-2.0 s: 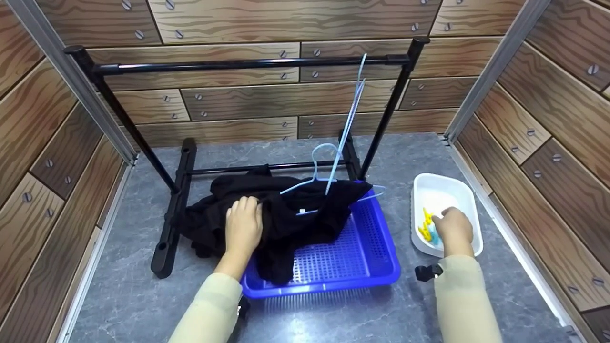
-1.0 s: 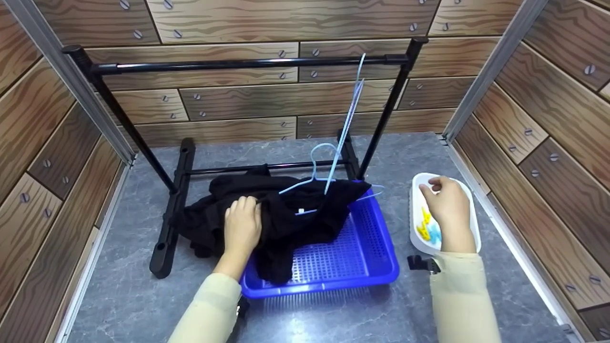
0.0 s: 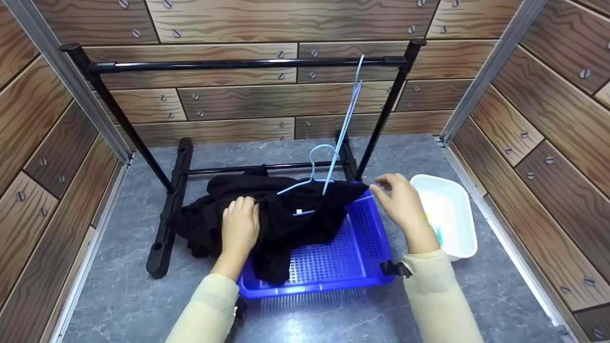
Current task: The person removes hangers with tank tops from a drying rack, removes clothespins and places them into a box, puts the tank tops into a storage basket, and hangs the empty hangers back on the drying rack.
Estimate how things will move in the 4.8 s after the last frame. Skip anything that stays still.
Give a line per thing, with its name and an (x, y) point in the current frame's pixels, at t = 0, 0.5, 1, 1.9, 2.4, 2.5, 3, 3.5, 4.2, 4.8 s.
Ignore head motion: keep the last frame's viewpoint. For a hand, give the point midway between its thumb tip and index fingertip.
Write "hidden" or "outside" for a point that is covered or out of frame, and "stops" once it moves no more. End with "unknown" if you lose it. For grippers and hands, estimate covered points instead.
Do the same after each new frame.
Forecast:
light blue wire hanger: (311, 193) (311, 193) (311, 193) (310, 192) (311, 192) (311, 192) (309, 193) (292, 187) stops
left hand: (267, 209) (267, 209) (268, 209) (273, 206) (280, 205) (283, 202) (284, 200) (275, 192) (265, 190) (265, 192)
right hand: (380, 188) (355, 187) (353, 187) (351, 184) (347, 186) (346, 186) (347, 187) (360, 188) (367, 190) unknown

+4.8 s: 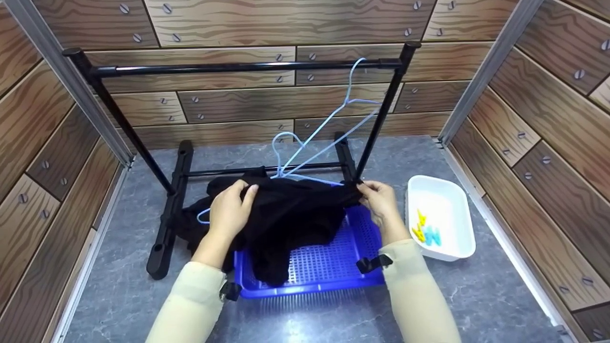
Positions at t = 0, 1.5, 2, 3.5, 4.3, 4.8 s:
light blue wire hanger: (280, 185) (280, 185) (289, 196) (293, 200) (314, 196) (321, 193)
light blue wire hanger: (339, 129) (339, 129) (339, 129) (339, 129) (352, 136) (356, 137)
left hand: (264, 193) (278, 195) (281, 198) (281, 198) (267, 190) (258, 188)

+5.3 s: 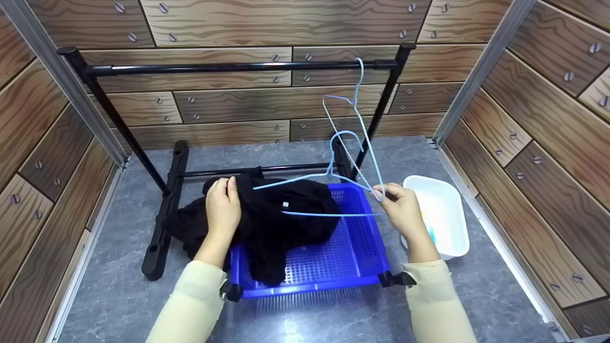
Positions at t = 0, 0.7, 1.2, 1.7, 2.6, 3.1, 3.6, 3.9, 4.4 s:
light blue wire hanger: (322, 191) (319, 190) (315, 190) (315, 190) (310, 195) (303, 199) (300, 201) stops
left hand: (245, 187) (245, 197) (263, 208) (256, 195) (256, 191) (268, 196) (270, 196) (268, 196) (266, 198)

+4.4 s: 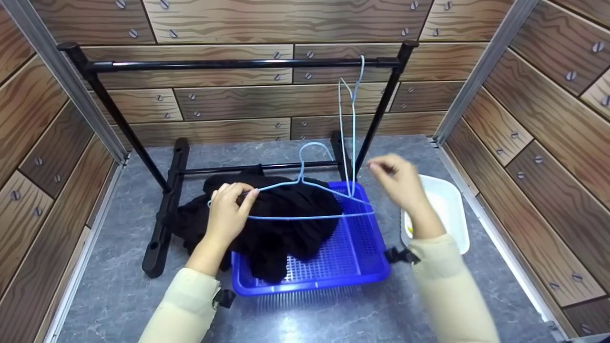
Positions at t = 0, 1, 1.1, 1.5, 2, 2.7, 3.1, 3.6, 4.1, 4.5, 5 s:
light blue wire hanger: (297, 197) (298, 197) (298, 198) (297, 197) (287, 195) (270, 171) (264, 154) (263, 130) (268, 116) (273, 124) (297, 127)
left hand: (266, 195) (266, 195) (267, 195) (265, 195) (257, 192) (242, 176) (237, 160) (236, 143) (244, 132) (259, 143) (276, 148)
right hand: (376, 170) (379, 82) (378, 79) (371, 80) stops

